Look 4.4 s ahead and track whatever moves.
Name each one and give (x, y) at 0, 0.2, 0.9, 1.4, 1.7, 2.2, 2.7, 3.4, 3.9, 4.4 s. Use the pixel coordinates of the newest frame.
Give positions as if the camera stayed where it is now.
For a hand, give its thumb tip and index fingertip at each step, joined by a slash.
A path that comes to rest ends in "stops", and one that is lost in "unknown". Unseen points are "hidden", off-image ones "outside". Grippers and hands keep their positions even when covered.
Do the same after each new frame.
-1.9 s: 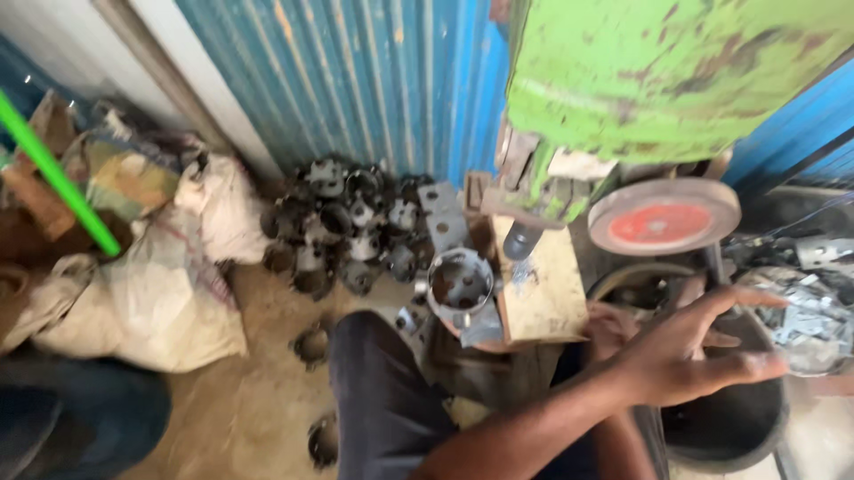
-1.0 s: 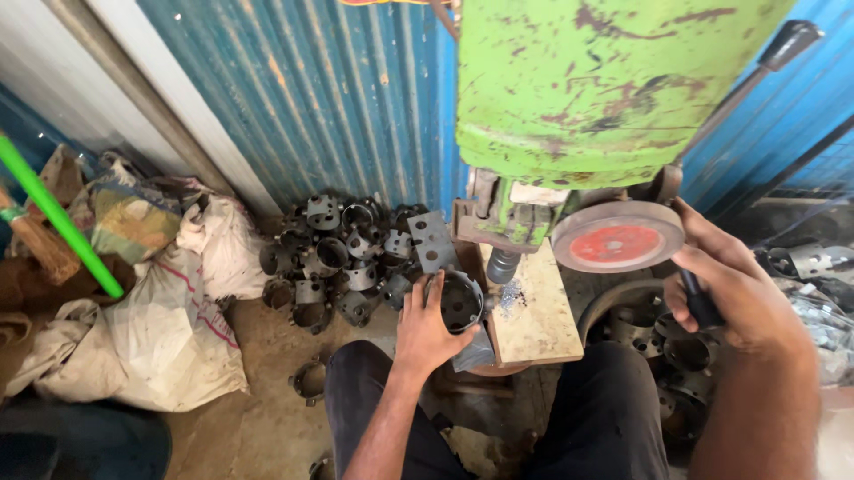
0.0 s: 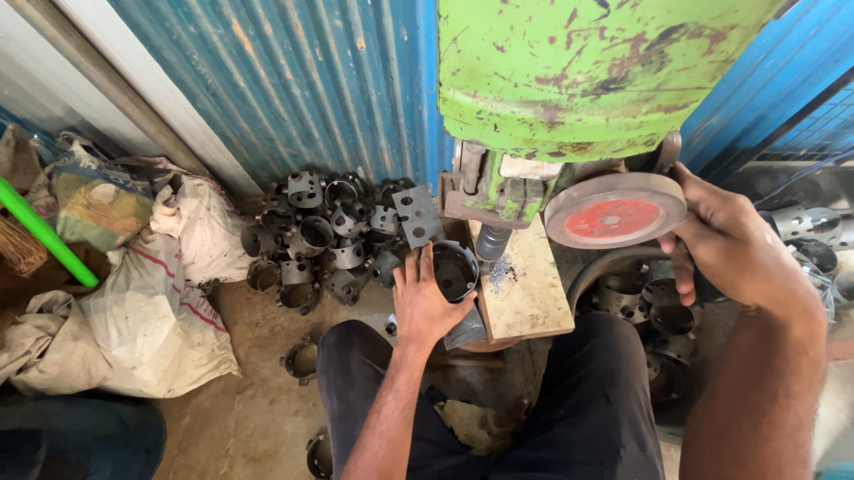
right hand: (666, 212)/(643, 180) (668, 212)/(643, 191) (668, 211)/(641, 180) (650, 217)/(635, 218) (646, 215)/(632, 217) (666, 209)/(645, 204) (650, 220)/(636, 220) (676, 215)/(647, 209) (652, 220)/(637, 229) (649, 219)/(637, 205)

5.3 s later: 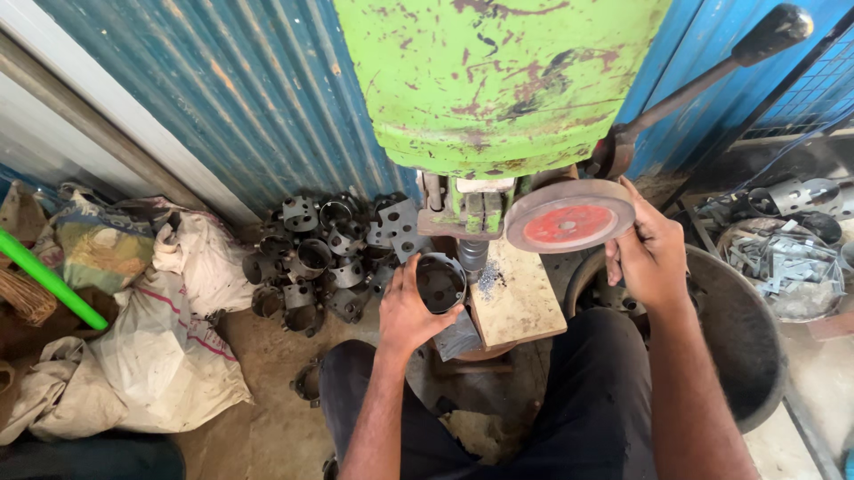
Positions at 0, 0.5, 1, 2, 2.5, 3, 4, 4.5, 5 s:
right hand: (616, 214)/(611, 180) (616, 215)/(612, 180) (620, 218)/(609, 185) (616, 211)/(599, 192) (615, 209)/(596, 195) (624, 219)/(622, 174) (680, 209)/(662, 187) (675, 228)/(653, 200) (639, 247)/(629, 219)

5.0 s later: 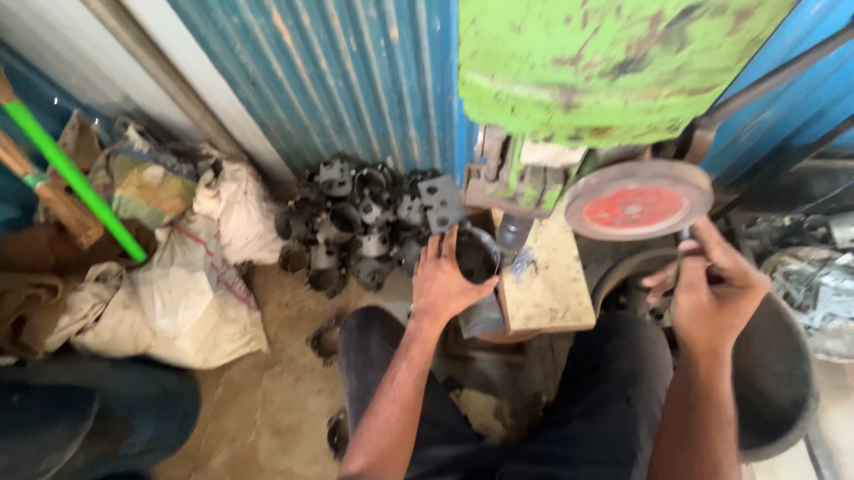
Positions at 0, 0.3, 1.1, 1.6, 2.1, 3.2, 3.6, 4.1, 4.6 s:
left hand: (493, 284)/(451, 225) (493, 283)/(451, 223) (493, 281)/(449, 225) (492, 281)/(450, 225) (493, 281)/(452, 225) (491, 282)/(451, 225) (492, 282)/(452, 225) (491, 284)/(453, 225) (495, 278)/(435, 232)
right hand: (697, 247)/(692, 216) (701, 235)/(694, 194) (688, 219)/(661, 230) (690, 221)/(660, 231) (686, 218)/(660, 232) (679, 219)/(657, 228) (680, 220)/(657, 223) (671, 213)/(651, 216) (809, 246)/(832, 178)

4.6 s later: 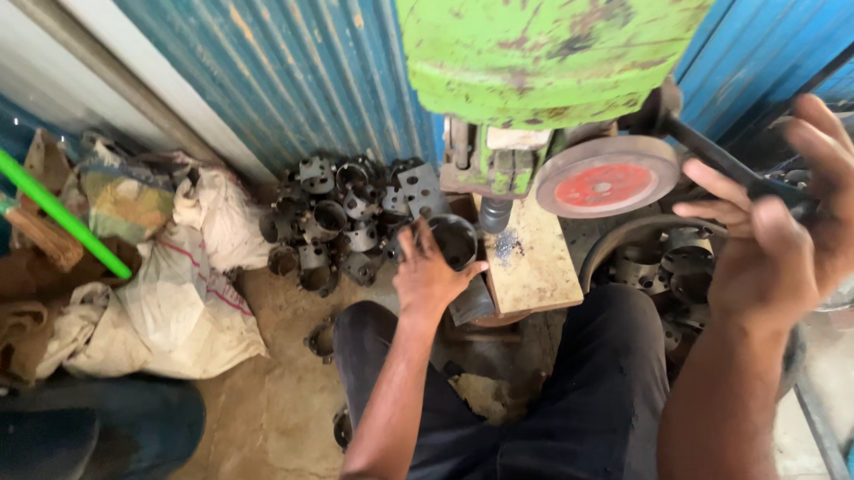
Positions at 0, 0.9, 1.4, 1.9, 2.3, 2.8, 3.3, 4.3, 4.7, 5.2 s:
left hand: (479, 265)/(416, 224) (472, 272)/(432, 211) stops
right hand: (774, 211)/(793, 141) (727, 202)/(704, 174) (720, 210)/(698, 186) (716, 213)/(689, 189) (676, 225)/(670, 201) (660, 206)/(643, 202) (659, 181)/(630, 202) (658, 183)/(628, 206) (653, 184)/(629, 203) (656, 184)/(634, 189)

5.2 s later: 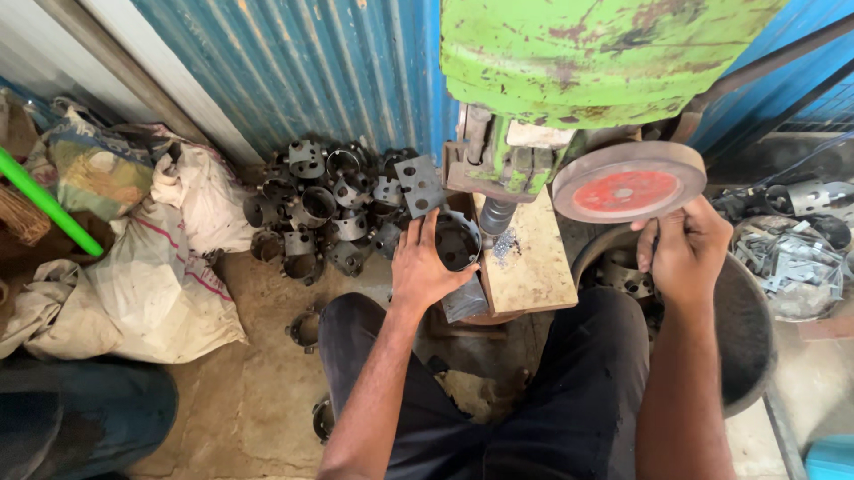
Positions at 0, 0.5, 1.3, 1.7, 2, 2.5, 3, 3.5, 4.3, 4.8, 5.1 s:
dark metal ring with holes and lugs: (454, 241) (454, 242) (456, 241) (454, 241) (454, 243) (445, 258) (453, 237) stops
left hand: (471, 269)/(432, 208) (472, 268)/(433, 208) (472, 269)/(435, 208) (472, 270)/(434, 208) (471, 271)/(432, 207) (458, 266)/(414, 208) (470, 275)/(426, 203) (464, 272)/(415, 212) (463, 272)/(415, 212) (471, 269)/(420, 203) (470, 269)/(427, 203)
right hand: (669, 192)/(645, 195) (670, 196)/(645, 205) (669, 196)/(645, 208) (665, 193)/(641, 205) (668, 193)/(656, 182) (826, 157)/(777, 148) (778, 198)/(739, 182) (752, 218)/(718, 195) (707, 235)/(685, 206) (681, 224)/(677, 207) (665, 193)/(657, 186)

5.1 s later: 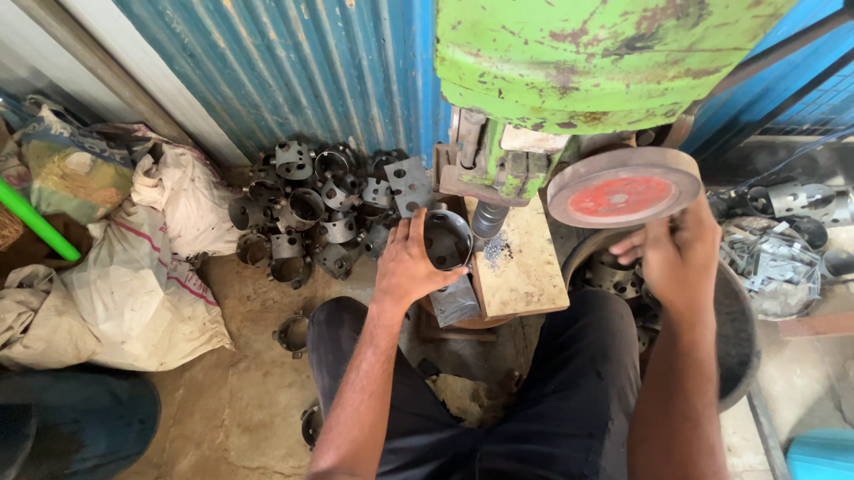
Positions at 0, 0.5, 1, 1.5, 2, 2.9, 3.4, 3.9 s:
right hand: (659, 197)/(650, 191) (695, 196)/(676, 145) (654, 206)/(641, 222) (653, 200)/(633, 203) (652, 202)/(633, 193) (650, 204)/(634, 191) stops

